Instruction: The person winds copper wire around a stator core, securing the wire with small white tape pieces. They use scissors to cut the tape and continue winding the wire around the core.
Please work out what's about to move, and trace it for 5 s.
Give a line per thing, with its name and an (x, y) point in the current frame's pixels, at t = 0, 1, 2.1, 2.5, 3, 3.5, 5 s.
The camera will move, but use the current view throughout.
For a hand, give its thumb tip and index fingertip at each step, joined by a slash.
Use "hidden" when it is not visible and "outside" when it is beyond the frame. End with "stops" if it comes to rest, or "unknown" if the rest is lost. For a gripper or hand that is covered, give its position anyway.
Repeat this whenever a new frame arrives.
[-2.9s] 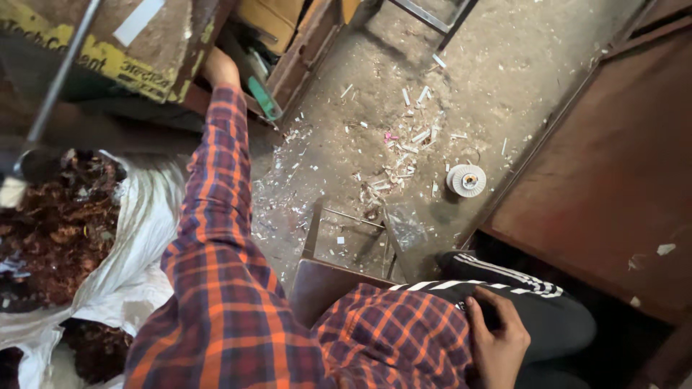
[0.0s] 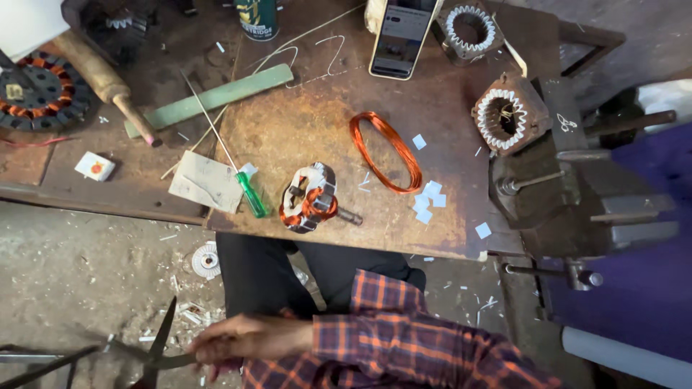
pink-handled scissors: (155, 354) (312, 355) (309, 319) (313, 321) (322, 318) (319, 355) (308, 350)
stator core with shaft and copper windings: (309, 198) (309, 198) (309, 198) (309, 198) (309, 198) (309, 198) (294, 215)
small white tape piece: hidden (227, 306) (231, 301) (240, 304) (240, 316) (292, 302) (319, 225)
right hand: (205, 356)/(193, 355) (333, 377)/(325, 352) (288, 379)/(296, 337) (289, 363)/(302, 343) (316, 366)/(314, 325) (328, 352)/(308, 340) (325, 231)/(327, 223)

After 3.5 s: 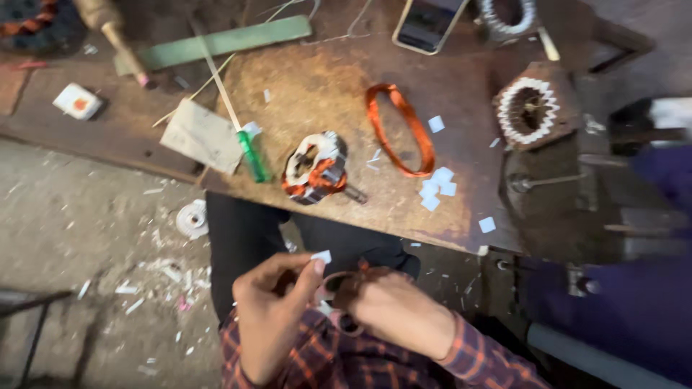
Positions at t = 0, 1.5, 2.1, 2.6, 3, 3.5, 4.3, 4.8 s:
pink-handled scissors: (333, 308) (326, 295) stops
stator core with shaft and copper windings: (316, 169) (337, 168) (335, 168) (337, 165) (332, 167) (335, 168) (336, 161) (340, 162)
small white tape piece: (321, 257) (360, 182) (361, 184) (359, 180) (353, 182) (352, 183) (353, 175) (355, 172)
left hand: (320, 265)/(322, 260) (335, 167)/(330, 160) (337, 163)/(331, 158) (339, 161)/(335, 161) (336, 162)/(332, 165) (336, 165)/(332, 166) (338, 155)/(333, 161) (331, 152)/(331, 158)
right hand: (350, 312)/(332, 296) (365, 190)/(369, 181) (366, 190)/(370, 183) (363, 185)/(368, 180) (358, 188)/(363, 181) (359, 188)/(362, 180) (361, 178)/(365, 170) (360, 177)/(365, 175)

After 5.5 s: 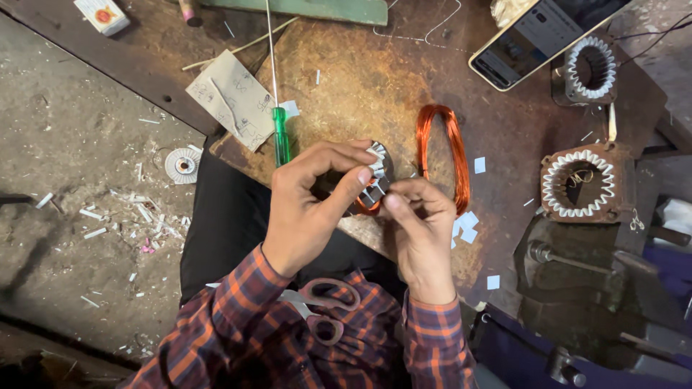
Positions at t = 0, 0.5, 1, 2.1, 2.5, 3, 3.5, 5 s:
stator core with shaft and copper windings: (365, 178) (382, 172) (382, 179) (371, 186) (369, 184) (370, 191) (365, 185) (375, 190)
small white tape piece: (381, 189) (377, 203) (377, 192) (420, 208) (393, 204) (412, 209) (389, 206) (393, 199)
left hand: (368, 173)/(367, 171) (375, 190)/(384, 179) (377, 194)/(379, 180) (357, 183)/(338, 164) (370, 208)/(379, 161) (374, 211)/(372, 165) (364, 208)/(369, 175) (373, 213)/(378, 177)
right hand: (391, 197)/(393, 190) (384, 204)/(392, 202) (388, 198)/(398, 193) (419, 208)/(431, 206) (398, 206)/(407, 206) (405, 215)/(418, 210) (389, 213)/(404, 198) (390, 201)/(406, 205)

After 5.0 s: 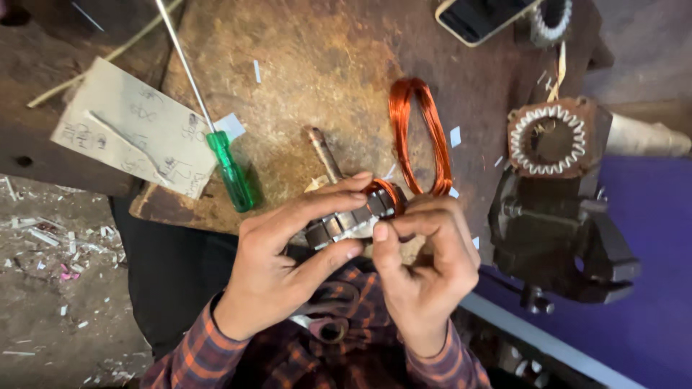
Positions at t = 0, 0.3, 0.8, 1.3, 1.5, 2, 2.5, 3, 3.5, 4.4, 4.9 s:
stator core with shaft and copper windings: (353, 216) (353, 213) (358, 214) (357, 218) (365, 217) (360, 214) (368, 228) (346, 225) (348, 208) (344, 186) (340, 198)
left hand: (357, 250)/(356, 203) (360, 247)/(359, 199) (364, 248)/(366, 194) (366, 247)/(369, 194) (372, 245)/(374, 192) (415, 313)/(325, 231) (342, 253)/(344, 205) (352, 248)/(368, 221) (324, 261)/(358, 214) (315, 247)/(321, 220) (333, 247)/(336, 227)
right hand: (372, 224)/(394, 229) (372, 224)/(390, 220) (377, 222)/(394, 215) (372, 215)/(403, 224) (381, 217)/(409, 219) (432, 207)/(398, 178) (384, 265)/(395, 240) (345, 260)/(385, 227) (328, 242)/(369, 215) (327, 238)/(361, 225) (344, 242)/(378, 218)

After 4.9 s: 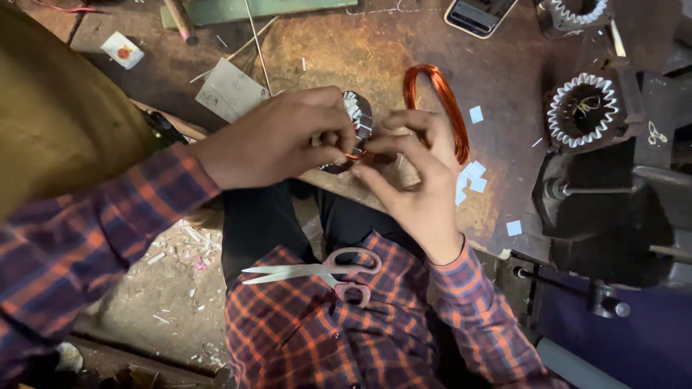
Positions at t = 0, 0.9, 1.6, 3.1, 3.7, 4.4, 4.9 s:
stator core with shaft and copper windings: (346, 132) (348, 137) (346, 136) (328, 114) (333, 117) (321, 111) (331, 126)
left hand: (343, 163)/(343, 149) (343, 162)/(341, 142) (344, 163)/(340, 148) (320, 142)/(330, 126) (334, 146)/(339, 121) (320, 146)/(322, 128) (323, 141)/(335, 122)
right hand: (357, 172)/(375, 150) (359, 170)/(364, 150) (357, 162)/(363, 151) (362, 129)/(379, 109) (399, 155)/(393, 138) (343, 134)/(347, 116) (347, 139)/(351, 120)

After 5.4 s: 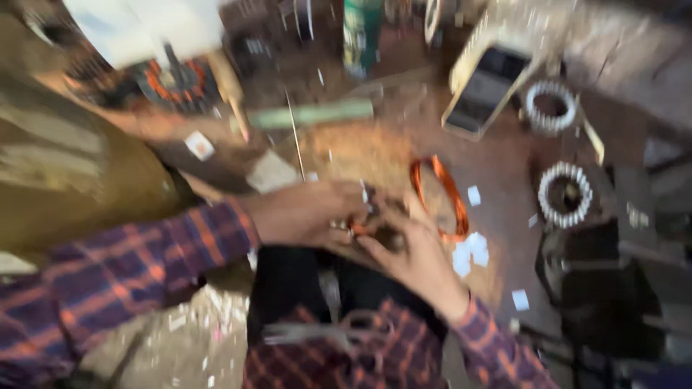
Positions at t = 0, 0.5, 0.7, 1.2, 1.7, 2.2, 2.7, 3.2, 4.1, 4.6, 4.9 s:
stator core with shaft and copper windings: (355, 216) (365, 218) (369, 216) (369, 224) (367, 232) (366, 236) (367, 236) (366, 234) (365, 223) (361, 222) (363, 230)
left hand: (349, 246)/(359, 222) (356, 255)/(357, 235) (357, 252)/(361, 233) (362, 252)/(362, 236) (361, 259)/(373, 238) (363, 273)/(369, 244) (363, 276)/(360, 255) (355, 268)/(356, 253) (341, 268)/(347, 232) (353, 246)/(329, 195) (346, 257)/(330, 222)
right hand: (364, 242)/(373, 228) (369, 254)/(382, 241) (372, 251)/(383, 239) (374, 250)/(383, 228) (378, 259)/(385, 249) (375, 263)/(387, 253) (368, 269)/(384, 259) (369, 270)/(385, 265) (372, 254)/(388, 223) (341, 251)/(372, 190) (372, 251)/(401, 205)

